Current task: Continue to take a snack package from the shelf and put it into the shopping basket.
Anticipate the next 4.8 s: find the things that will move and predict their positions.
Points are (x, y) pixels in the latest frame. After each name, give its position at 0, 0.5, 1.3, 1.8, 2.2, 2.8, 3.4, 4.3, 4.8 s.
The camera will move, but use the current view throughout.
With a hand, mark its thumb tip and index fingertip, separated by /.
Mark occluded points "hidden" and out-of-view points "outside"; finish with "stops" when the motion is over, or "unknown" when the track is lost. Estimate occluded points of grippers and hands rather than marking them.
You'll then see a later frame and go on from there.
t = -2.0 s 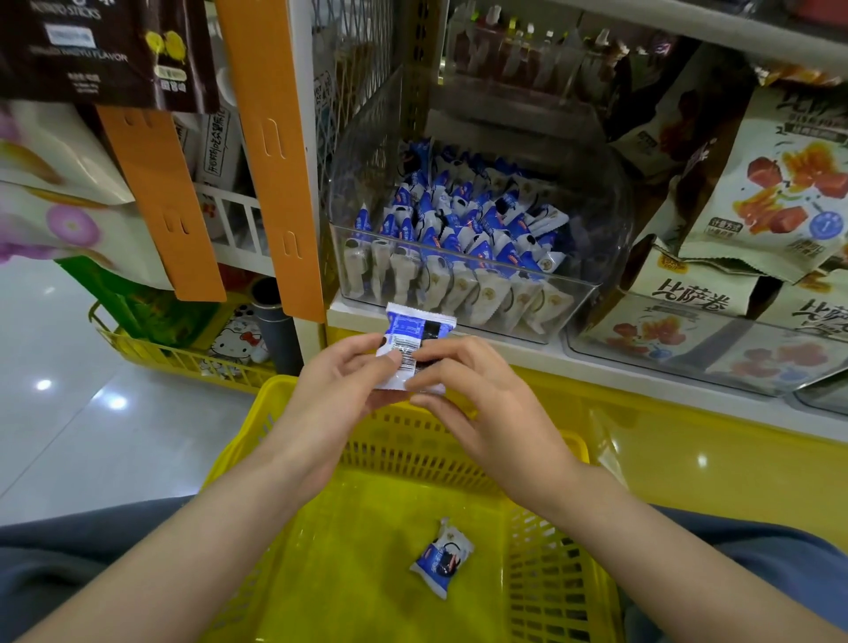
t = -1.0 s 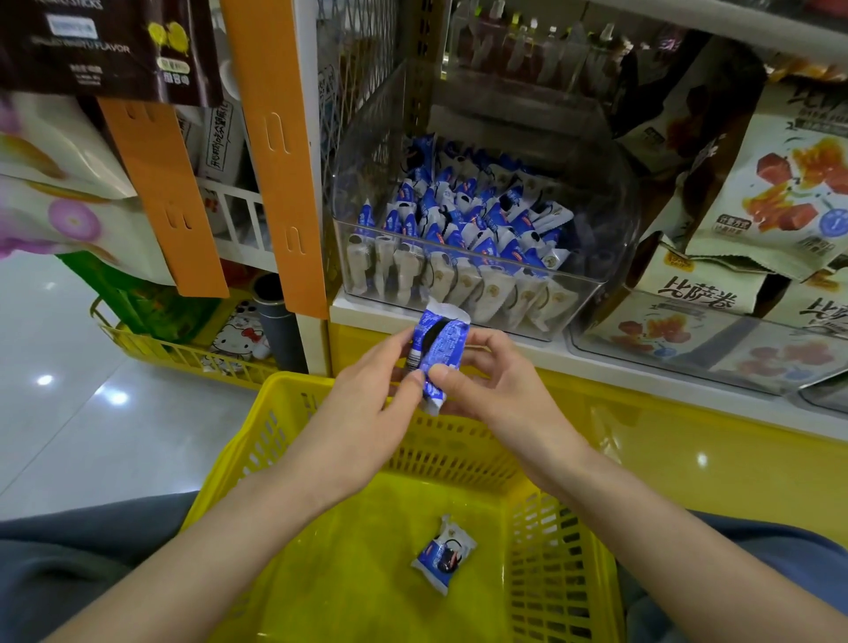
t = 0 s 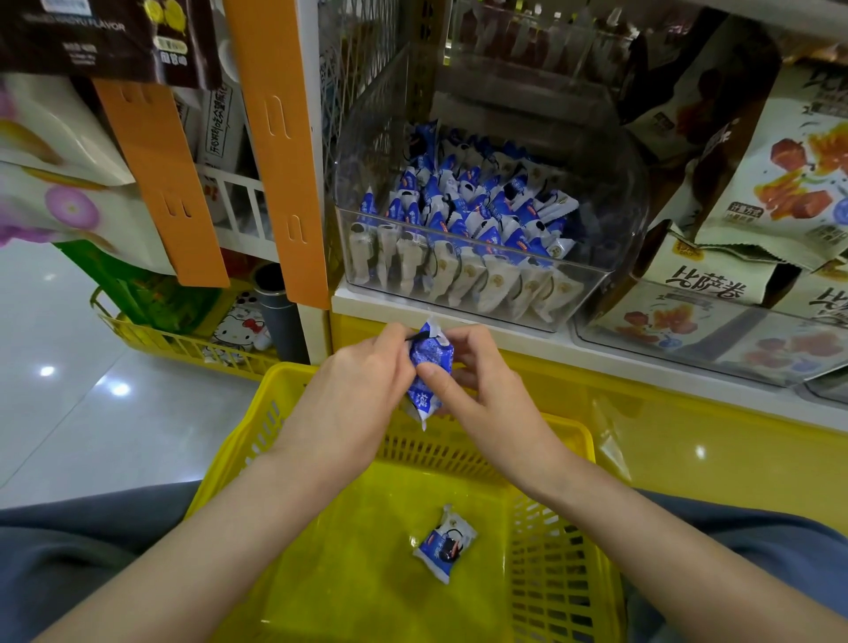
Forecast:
blue and white cookie packet: (429, 369) (438, 358) (434, 346) (400, 312) (315, 245) (300, 222) (317, 196) (435, 148) (401, 160)
blue and white cookie packet: hidden hidden hidden hidden hidden (398, 178) (417, 147) (341, 267) (314, 244)
left hand: (416, 345)/(418, 338) (420, 350)/(433, 317) (441, 358)/(442, 338) (413, 320)/(418, 306) (322, 245)/(323, 231) (310, 222)/(298, 190) (305, 200)/(333, 195) (326, 239)/(345, 238) (297, 217)/(303, 211)
right hand: (413, 364)/(424, 340) (417, 371)/(425, 328) (401, 393)/(432, 313) (409, 339)/(409, 314) (415, 144)/(409, 134) (402, 172)/(409, 186) (440, 98)/(434, 108) (438, 128)/(434, 132) (389, 167)/(407, 174)

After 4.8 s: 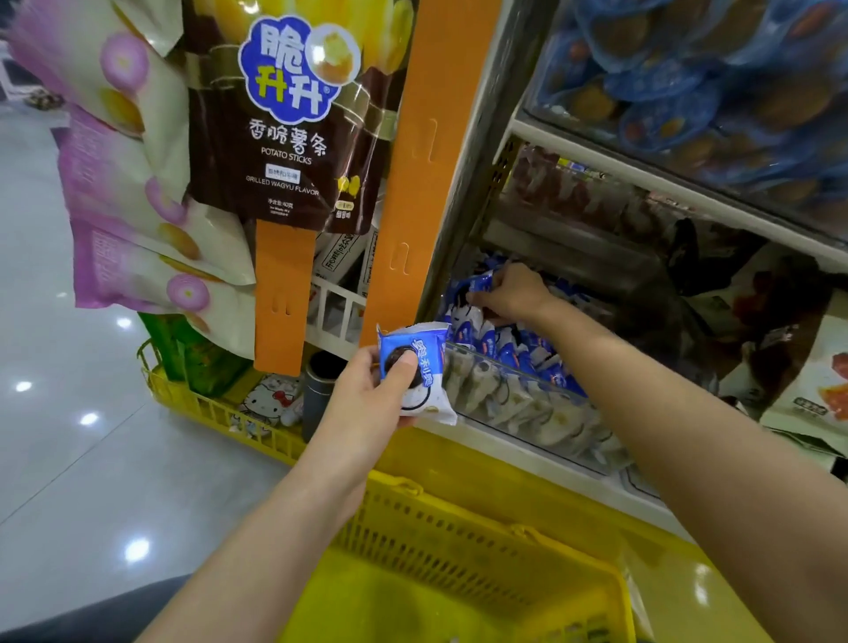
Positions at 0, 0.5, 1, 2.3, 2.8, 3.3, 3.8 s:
blue and white cookie packet: (416, 373) (433, 382) (477, 457) (502, 466) (496, 508) (492, 536) (527, 472)
left hand: (406, 346)/(412, 342) (423, 352)/(421, 342) (480, 432)/(474, 412) (497, 459)/(478, 437) (488, 467)/(499, 485) (495, 472)/(504, 483) (473, 443)/(505, 480)
right hand: (466, 293)/(483, 304) (457, 286)/(479, 312) (488, 416)/(481, 411) (527, 470)/(527, 470) (485, 496)/(487, 466) (501, 487)/(501, 487) (548, 460)/(545, 457)

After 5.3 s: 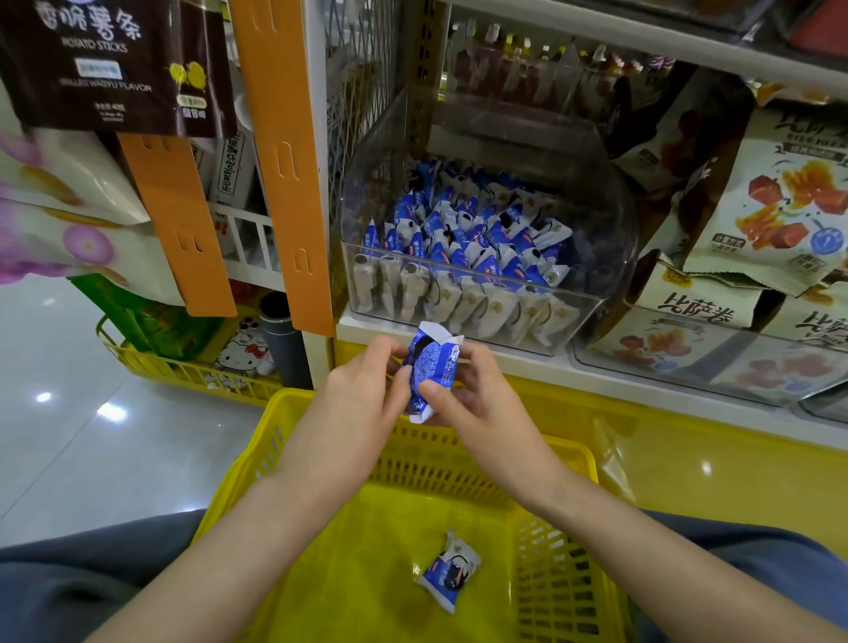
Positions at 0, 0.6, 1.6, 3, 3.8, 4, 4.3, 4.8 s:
blue and white cookie packet: (432, 371) (417, 382) (414, 360) (308, 247) (322, 259) (366, 287) (388, 309) (383, 287)
blue and white cookie packet: hidden hidden hidden (434, 208) (415, 178) (419, 292) (388, 370) (332, 300)
left hand: (414, 367)/(417, 350) (397, 354)/(404, 354) (381, 329)/(405, 340) (292, 245)/(296, 235) (300, 266)/(302, 255) (335, 287)/(353, 273) (351, 301)/(368, 296) (331, 280)/(349, 279)
right hand: (418, 382)/(426, 345) (401, 395)/(411, 354) (427, 366)/(425, 354) (425, 210)/(440, 207) (440, 126)/(448, 123) (411, 248)/(418, 250) (423, 276)/(414, 281) (397, 272)/(384, 276)

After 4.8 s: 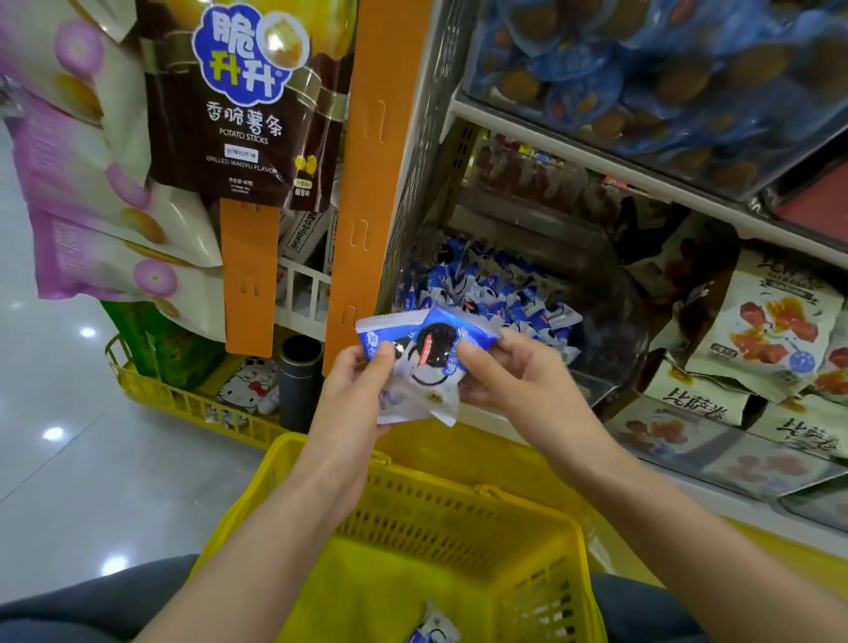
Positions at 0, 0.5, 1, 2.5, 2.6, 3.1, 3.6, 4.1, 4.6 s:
blue and white cookie packet: (444, 358) (463, 269) (443, 278) hidden hidden hidden hidden hidden hidden
blue and white cookie packet: (388, 361) (383, 351) (387, 343) (459, 472) (461, 475) (485, 415) (469, 463) (470, 486) (468, 412)
left hand: (393, 344)/(404, 343) (373, 328)/(379, 321) (375, 319)/(375, 310) (462, 417)/(463, 440) (463, 423)/(468, 446) (462, 417)/(459, 404) (458, 419)/(463, 434) (464, 433)/(467, 450) (430, 392)/(461, 420)
right hand: (458, 347)/(446, 348) (464, 265)/(474, 279) (433, 281)/(457, 294) (467, 434)/(471, 439) (469, 438)/(471, 440) (520, 414)/(515, 418) (468, 440)/(472, 424) (464, 443)/(466, 444) (483, 433)/(481, 430)

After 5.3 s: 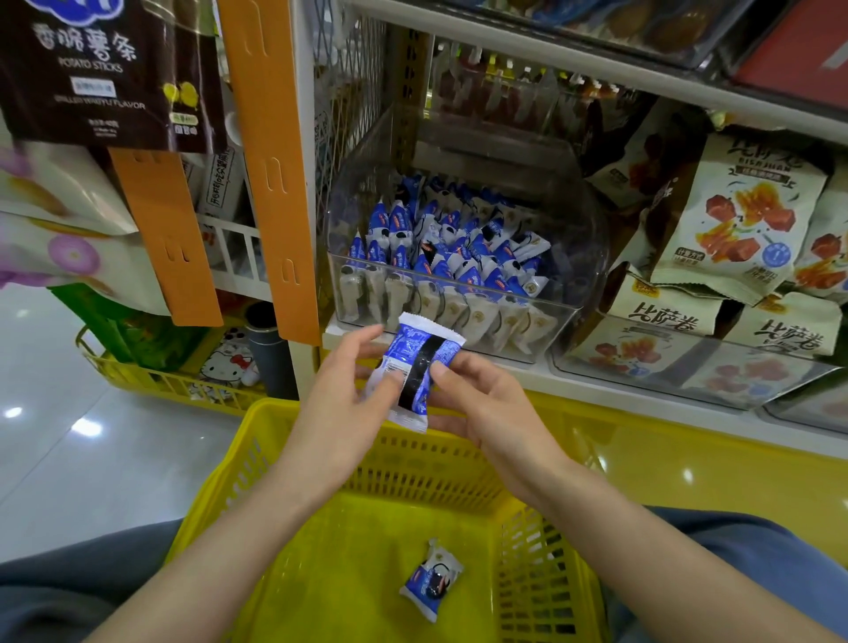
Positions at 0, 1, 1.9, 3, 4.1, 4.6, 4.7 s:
blue and white cookie packet: (415, 370) (413, 390) (412, 384) (413, 352) (356, 270) (382, 273) (381, 281)
blue and white cookie packet: hidden hidden hidden hidden (435, 222) (438, 260) (436, 271)
left hand: (396, 366)/(395, 325) (404, 378)/(406, 356) (394, 366)/(414, 363) (423, 336)/(429, 319) (367, 271)/(358, 250) (370, 275)/(387, 268) (367, 283)/(378, 272)
right hand: (429, 366)/(413, 357) (398, 394)/(410, 368) (392, 398)/(413, 345) (428, 317)/(429, 317) (436, 205)/(444, 200) (417, 221)/(422, 216) (414, 227)/(418, 223)

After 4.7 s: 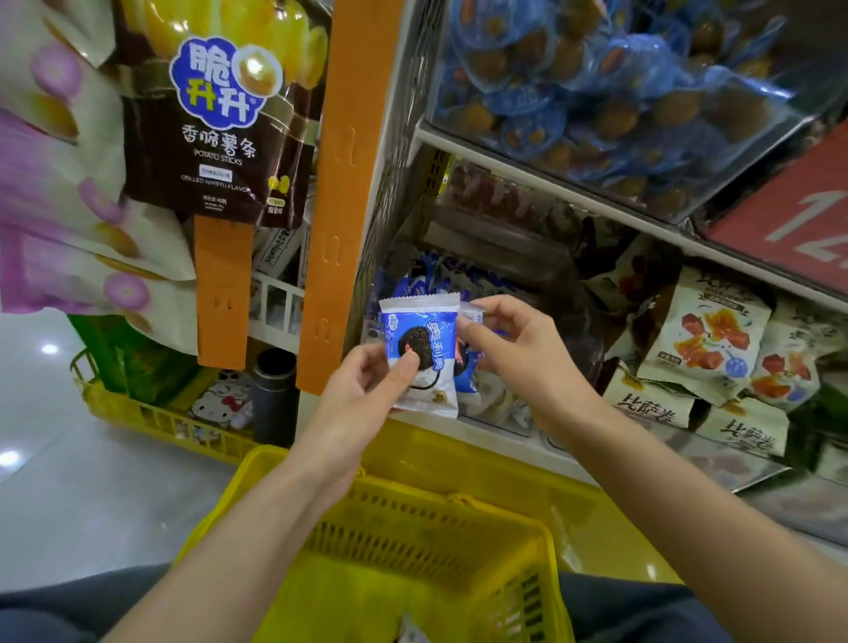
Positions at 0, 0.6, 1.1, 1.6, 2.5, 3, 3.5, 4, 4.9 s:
blue and white cookie packet: (421, 354) (419, 366) (462, 280) (432, 292) hidden hidden hidden hidden hidden
blue and white cookie packet: (468, 350) (372, 358) (369, 354) (368, 335) (380, 346) (393, 357) (424, 425) (406, 482) (386, 504)
left hand: (415, 356)/(415, 344) (410, 349)/(416, 353) (360, 331)/(364, 325) (358, 312)/(357, 306) (367, 325)/(368, 318) (382, 338)/(386, 332) (426, 413)/(428, 384) (411, 435)/(412, 452) (390, 471)/(397, 475)
right hand: (452, 312)/(457, 309) (429, 350)/(431, 363) (471, 262)/(480, 277) (426, 288)/(441, 305) (423, 296)/(432, 295) (445, 269)/(439, 266) (437, 395)/(434, 392) (412, 446)/(417, 451) (384, 501)/(394, 463)

